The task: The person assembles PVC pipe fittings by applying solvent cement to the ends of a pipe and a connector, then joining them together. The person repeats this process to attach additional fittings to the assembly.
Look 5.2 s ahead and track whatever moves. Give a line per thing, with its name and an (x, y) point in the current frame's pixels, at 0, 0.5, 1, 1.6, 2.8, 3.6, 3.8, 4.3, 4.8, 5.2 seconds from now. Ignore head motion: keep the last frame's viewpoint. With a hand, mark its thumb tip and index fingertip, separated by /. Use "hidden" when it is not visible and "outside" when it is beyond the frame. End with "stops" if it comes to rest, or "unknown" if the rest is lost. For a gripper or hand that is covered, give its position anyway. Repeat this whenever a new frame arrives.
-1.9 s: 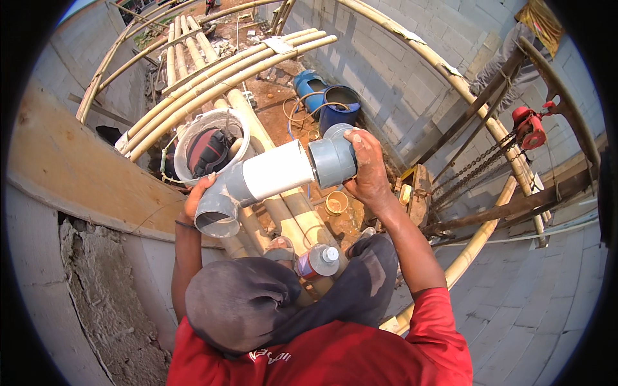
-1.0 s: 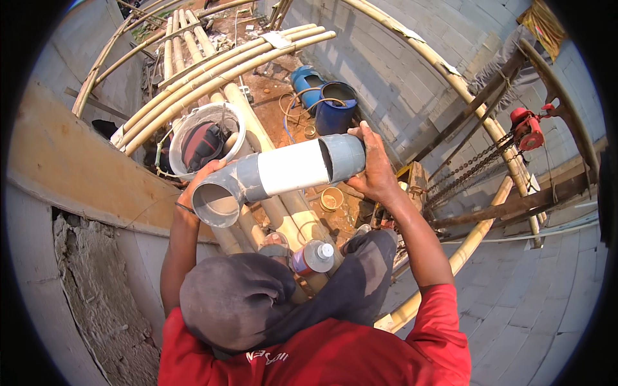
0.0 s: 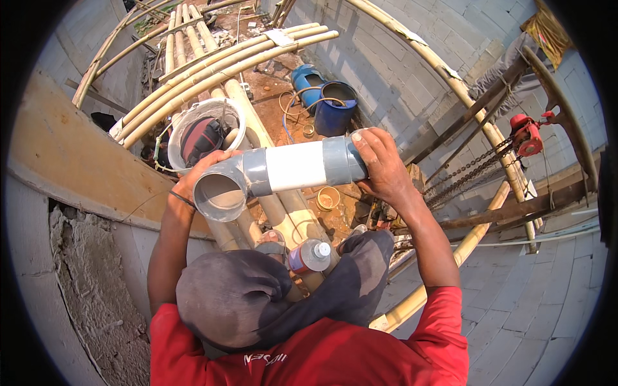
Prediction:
white PVC pipe with grey elbow: (263, 172) (265, 171) (254, 188) (234, 188) (239, 184) (300, 199) (328, 240) (300, 269) (259, 276) (259, 283)
grey PVC elbow fitting: (345, 160) (357, 157) (343, 179) (324, 196) (336, 201) (415, 228) (439, 245) (415, 253) (390, 261) (392, 261)
left hand: (223, 152)/(244, 154) (225, 151)/(247, 152) (215, 147)/(241, 161) (186, 211)/(166, 149) (172, 190)/(172, 138) (101, 161)/(227, 106) (136, 231)/(217, 158) (135, 304)/(200, 245) (121, 277)/(166, 237) (136, 318)/(166, 249)
right hand: (357, 177)/(358, 132) (360, 177)/(366, 132) (346, 201)/(351, 150) (316, 227)/(332, 161) (330, 231)/(344, 157) (397, 275)/(449, 181) (413, 280)/(483, 210) (410, 284)/(425, 223) (395, 294)/(402, 231) (393, 296)/(398, 222)

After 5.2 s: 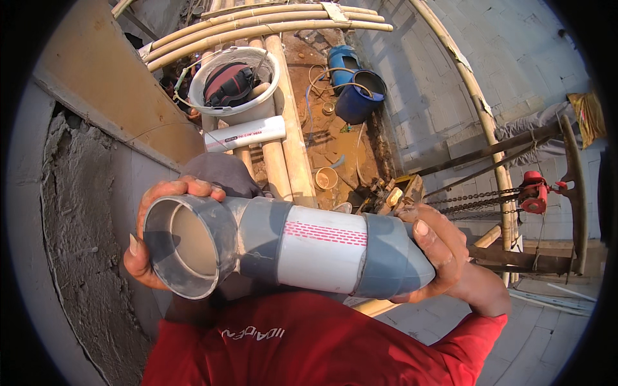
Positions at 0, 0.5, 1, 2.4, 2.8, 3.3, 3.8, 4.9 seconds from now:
white PVC pipe with grey elbow: (265, 243) (260, 229) (307, 210) (411, 159) (409, 149) (396, 168) (399, 199) (348, 134)
grey PVC elbow fitting: (394, 258) (394, 242) (418, 196) hidden hidden (395, 111) (412, 119) (408, 128)
left hand: (115, 251)/(169, 182) (123, 263)/(158, 182) (132, 245)/(216, 160) (504, 170)/(464, 88) (514, 132)/(460, 77) (413, 283)/(460, 94) (384, 309)/(448, 255) (355, 200)/(276, 73)
right hand: (381, 292)/(415, 223) (385, 278)/(402, 201) (412, 236)/(428, 135) (410, 109)/(371, 96) (409, 105)/(372, 92) (423, 92)/(382, 76) (454, 103)/(408, 70) (460, 122)/(410, 84)

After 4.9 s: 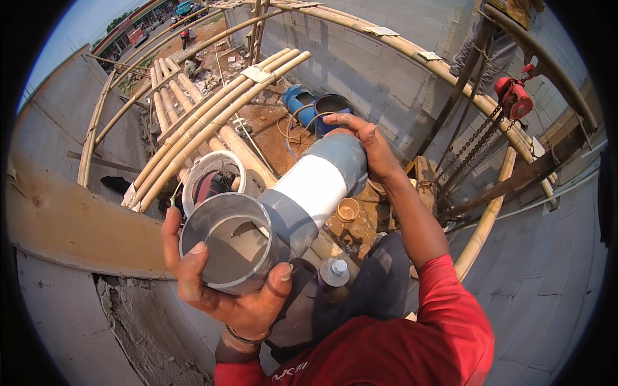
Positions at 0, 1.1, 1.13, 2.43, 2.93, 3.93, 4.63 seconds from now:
white PVC pipe with grey elbow: (278, 217) (230, 251) (230, 250) (331, 242) (341, 225) (330, 130) (339, 143)
grey PVC elbow fitting: (341, 161) (312, 219) (310, 217) (337, 170) (330, 172) (333, 199) (407, 99)
left hand: (294, 265)/(194, 244) (179, 242)/(155, 231) (180, 241)/(155, 231) (376, 301)/(339, 304) (394, 285)/(359, 257) (339, 51)/(322, 62) (283, 181)/(270, 152)
right hand: (371, 128)/(326, 119) (320, 244)/(303, 189) (317, 242)/(302, 184) (319, 157)/(316, 168) (312, 173)/(306, 188) (325, 177)/(312, 197) (438, 88)/(416, 78)

